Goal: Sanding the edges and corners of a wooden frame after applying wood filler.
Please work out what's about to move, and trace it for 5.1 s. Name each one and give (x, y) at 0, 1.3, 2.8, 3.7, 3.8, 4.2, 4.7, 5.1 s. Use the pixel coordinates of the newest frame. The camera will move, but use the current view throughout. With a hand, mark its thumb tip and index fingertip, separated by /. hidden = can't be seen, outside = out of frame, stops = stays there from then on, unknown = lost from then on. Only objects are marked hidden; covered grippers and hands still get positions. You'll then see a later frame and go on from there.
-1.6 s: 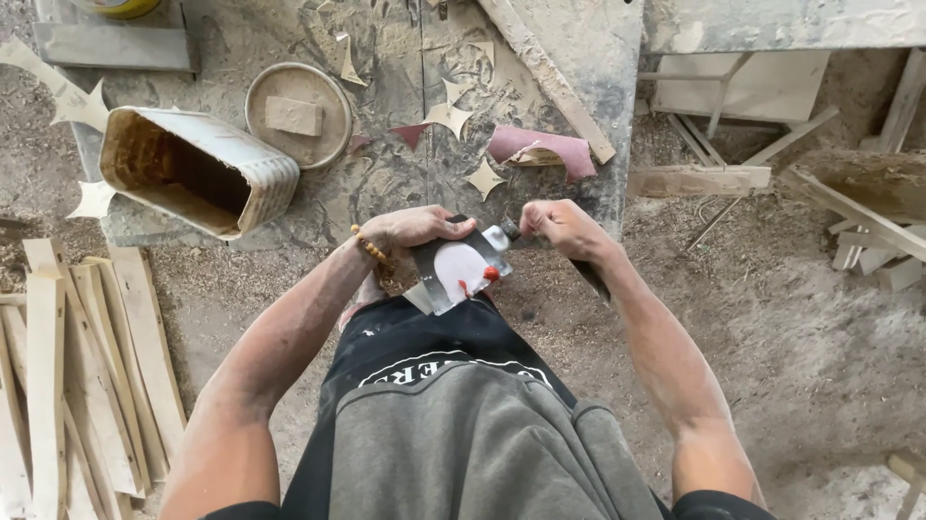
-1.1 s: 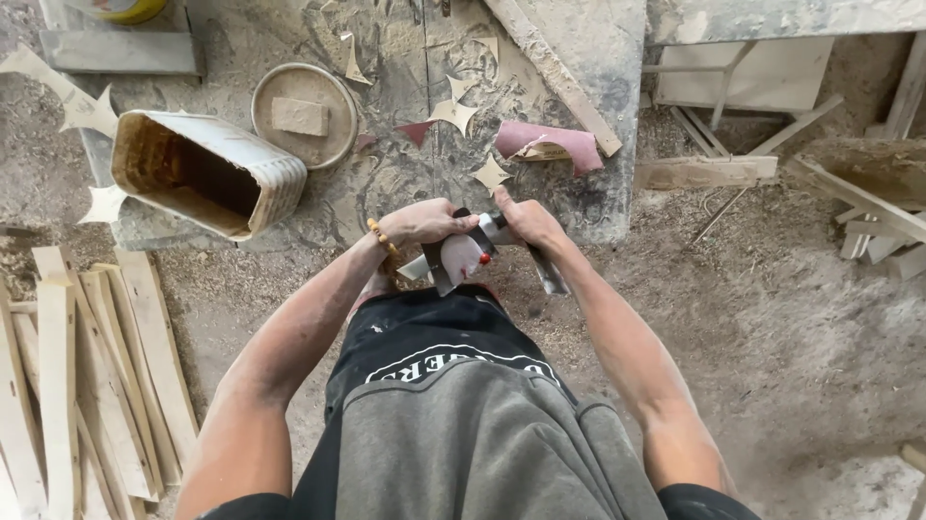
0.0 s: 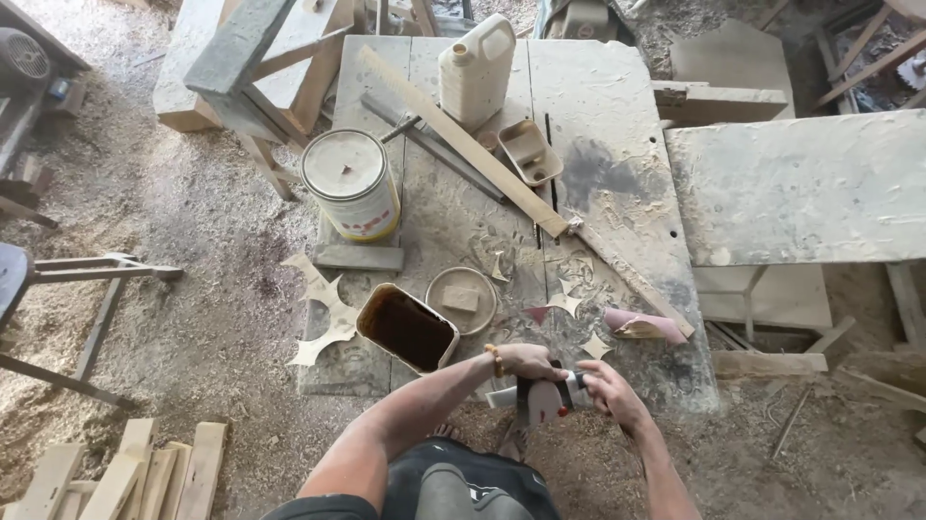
wide metal scraper with pink filler: (541, 400) (541, 354) outside outside outside outside outside hidden
white hardener tube with black cap: (538, 390) (562, 372) outside hidden hidden hidden hidden hidden
left hand: (568, 376)/(548, 380) (537, 326)/(543, 342) outside outside outside outside outside unknown
right hand: (590, 367)/(584, 377) (626, 500)/(589, 492) outside outside outside outside unknown

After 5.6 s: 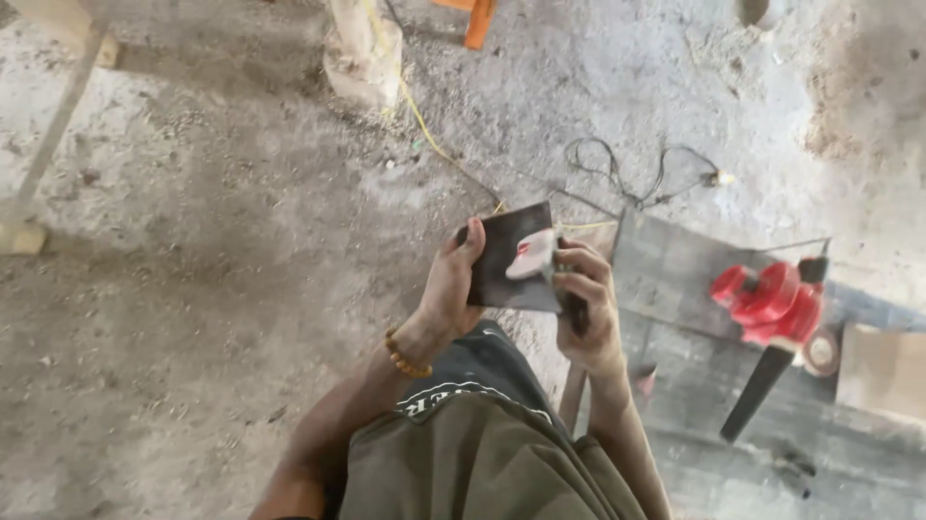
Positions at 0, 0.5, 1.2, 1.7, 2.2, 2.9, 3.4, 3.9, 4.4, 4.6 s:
wide metal scraper with pink filler: (512, 260) (594, 112) outside outside outside outside outside outside outside outside
metal scraper with black grip: (569, 289) (630, 137) outside outside outside outside outside outside outside outside
left hand: (469, 223)/(505, 226) (578, 100)/(591, 102) outside outside outside outside outside outside outside outside
right hand: (559, 300)/(560, 278) (612, 180)/(617, 145) outside outside outside outside outside outside outside outside

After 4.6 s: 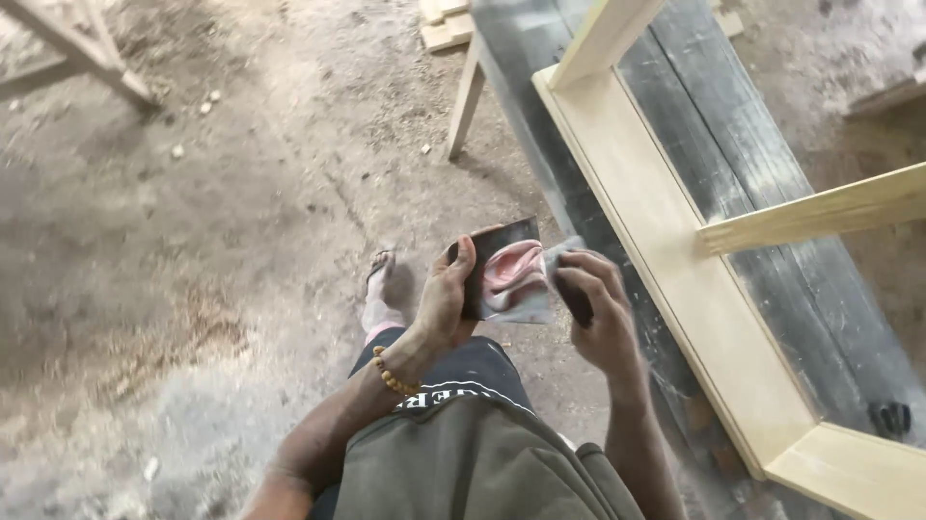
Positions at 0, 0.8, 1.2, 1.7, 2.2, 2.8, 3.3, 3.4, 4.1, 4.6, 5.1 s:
wide metal scraper with pink filler: (506, 273) (594, 10) (606, 79) (602, 13) (612, 6) (587, 58) (603, 17) (597, 7) outside (576, 48) (589, 28)
metal scraper with black grip: (567, 280) (608, 100) (670, 119) (597, 0) (573, 40) (598, 98) (594, 48) (580, 31) (568, 47) (593, 55) (596, 55)
left hand: (461, 234)/(502, 234) outside (612, 26)/(627, 64) outside/(630, 8) outside/(629, 25) (610, 2)/(619, 46) outside/(624, 26) outside/(627, 17) outside outside/(610, 40) outside/(618, 38)
right hand: (571, 294)/(565, 273) (578, 115)/(595, 74) (629, 130)/(657, 88) (574, 17)/outside (544, 46)/(577, 10) (578, 109)/(597, 85) (557, 63)/(587, 19) (554, 44)/(584, 4) (537, 50)/(561, 16) (572, 69)/(596, 41) (555, 79)/(583, 24)

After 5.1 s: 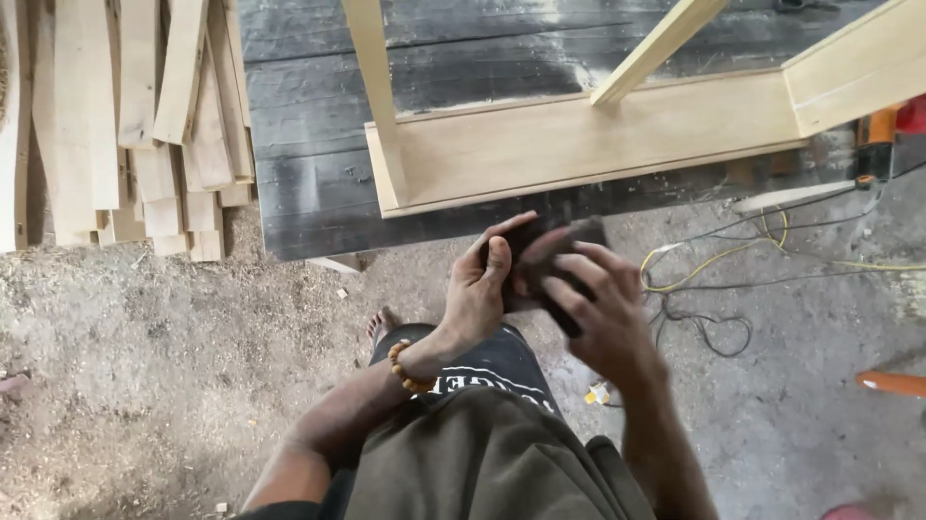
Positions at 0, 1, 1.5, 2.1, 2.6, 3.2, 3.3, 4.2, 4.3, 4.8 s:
wide metal scraper with pink filler: (521, 260) (515, 243) (538, 269) (595, 277) (641, 302) (614, 315) (612, 320) (620, 309) (641, 300) (610, 250)
metal scraper with black grip: (567, 274) (534, 303) (626, 281) (636, 322) (636, 345) (667, 358) (693, 364) (689, 358) (660, 337) (619, 333)
left hand: (495, 242)/(524, 222) (491, 243)/(516, 212) (498, 222)/(537, 223) (575, 230)/(606, 235) (627, 295)/(645, 283) (609, 263)/(635, 291) (607, 264)/(634, 292) (609, 265)/(639, 271) (621, 286)/(646, 278) (588, 235)/(617, 213)
right hand: (560, 313)/(546, 288) (524, 335)/(518, 303) (604, 295)/(608, 277) (594, 343)/(633, 324) (592, 371)/(610, 332) (624, 371)/(664, 352) (642, 372)/(683, 358) (667, 357)/(682, 332) (650, 346)/(666, 322) (613, 360)/(610, 331)

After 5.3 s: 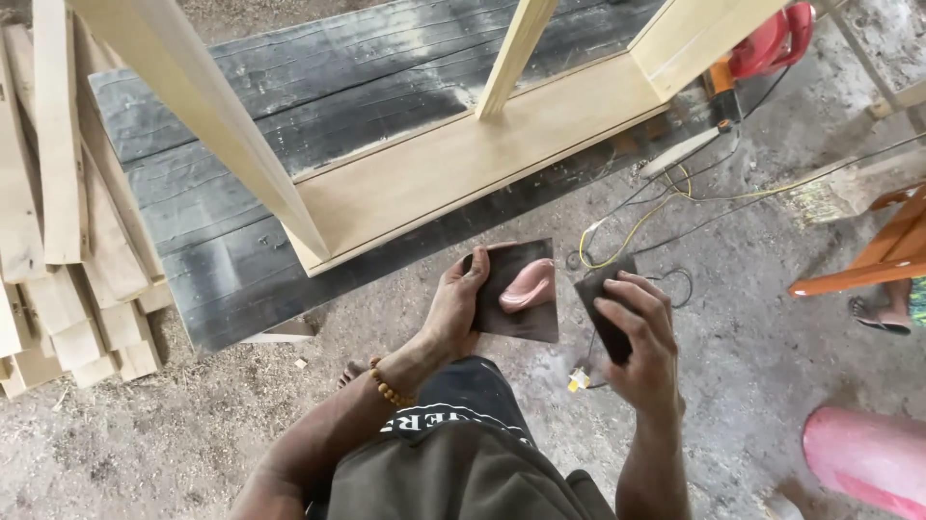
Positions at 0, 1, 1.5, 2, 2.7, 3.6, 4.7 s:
wide metal scraper with pink filler: (515, 290) (477, 267) (415, 226) (485, 280) (481, 278) (341, 332) (333, 337)
metal scraper with black grip: (608, 305) (515, 285) (523, 310) (537, 291) (540, 286) (447, 225) (420, 227)
left hand: (479, 244)/(514, 247) (454, 266)/(478, 242) (396, 221)/(422, 218) (445, 246)/(479, 244) (439, 242)/(468, 250) (292, 319)/(320, 310) (285, 318)/(317, 318)
right hand: (592, 322)/(587, 299) (511, 307)/(496, 279) (516, 330)/(504, 310) (537, 319)/(524, 294) (541, 297)/(536, 277) (457, 244)/(438, 224) (434, 244)/(416, 228)

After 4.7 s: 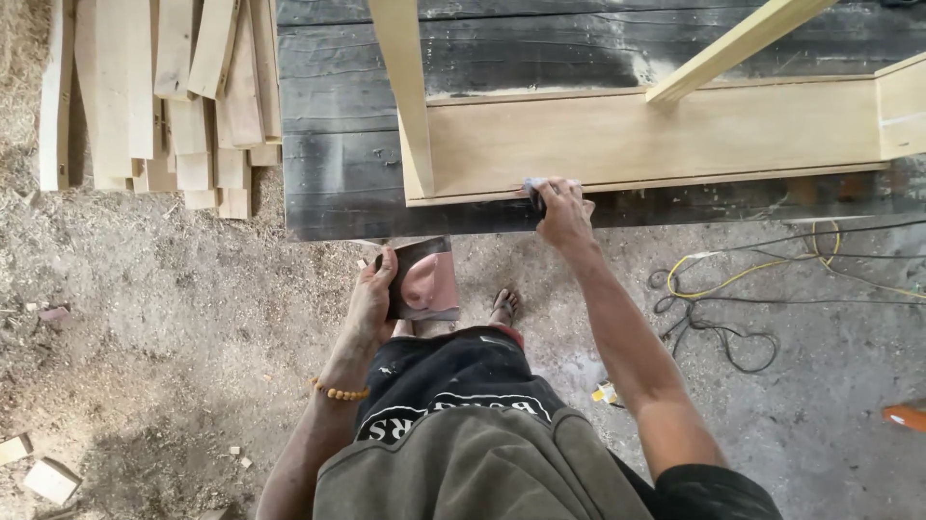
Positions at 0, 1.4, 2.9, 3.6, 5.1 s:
wide metal scraper with pink filler: (422, 280) (396, 241) (400, 260) (399, 287) (374, 252)
metal scraper with black grip: (538, 195) (517, 231) (427, 279) (448, 298) (416, 253)
left hand: (386, 246)/(413, 255) (367, 202)/(395, 215) (363, 235)/(395, 243) (369, 247)/(392, 261) (328, 228)/(360, 241)
right hand: (545, 218)/(534, 193) (517, 258)/(501, 234) (437, 289)/(415, 252) (472, 325)/(430, 314) (430, 267)/(401, 232)

